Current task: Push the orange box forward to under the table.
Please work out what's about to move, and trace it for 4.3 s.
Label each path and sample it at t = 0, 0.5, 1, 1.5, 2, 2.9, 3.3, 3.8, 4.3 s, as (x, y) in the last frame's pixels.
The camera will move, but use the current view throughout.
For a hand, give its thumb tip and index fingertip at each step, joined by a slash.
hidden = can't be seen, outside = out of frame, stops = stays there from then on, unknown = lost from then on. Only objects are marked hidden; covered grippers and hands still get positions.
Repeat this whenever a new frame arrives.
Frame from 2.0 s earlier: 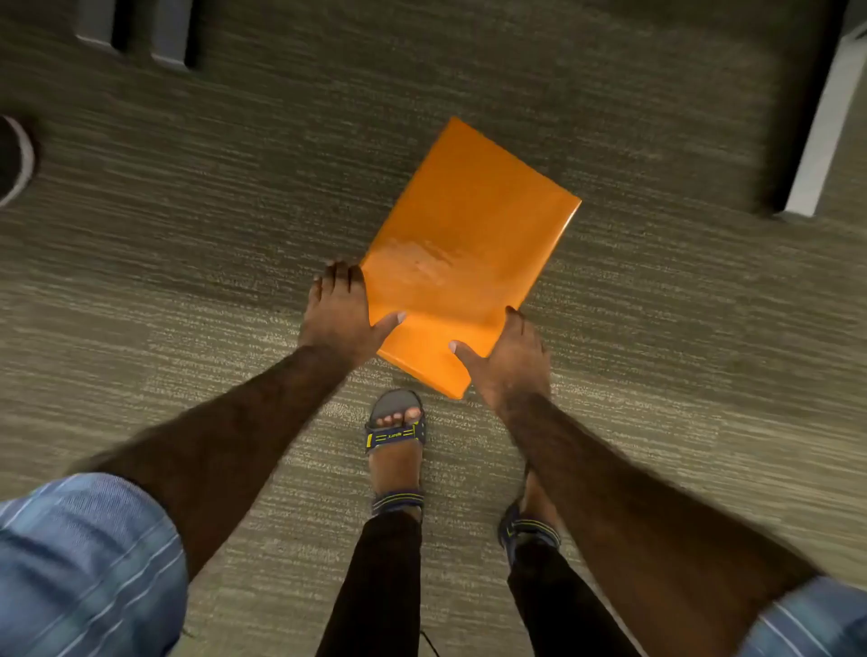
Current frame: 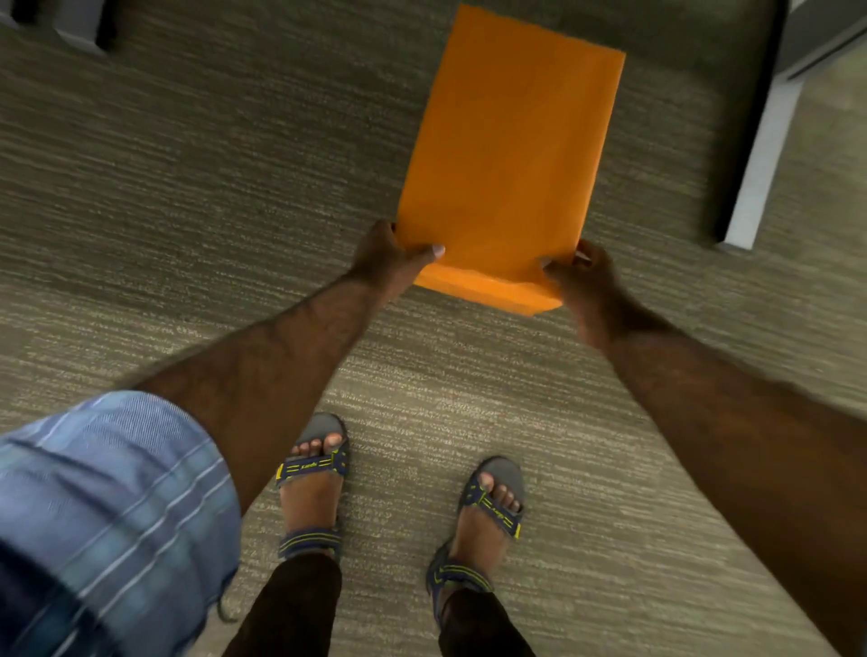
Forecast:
orange box: (509, 157) (518, 164) (513, 166) (513, 166) (513, 166) (583, 156) (687, 123) (713, 133) (712, 139)
right hand: (535, 255)/(558, 244) (554, 274)/(567, 246) (578, 270)/(601, 249) (594, 258)/(616, 253) (563, 237)/(579, 243) (622, 244)/(635, 236) (732, 201)/(740, 199) (760, 200)/(758, 199) (757, 202)/(756, 204)

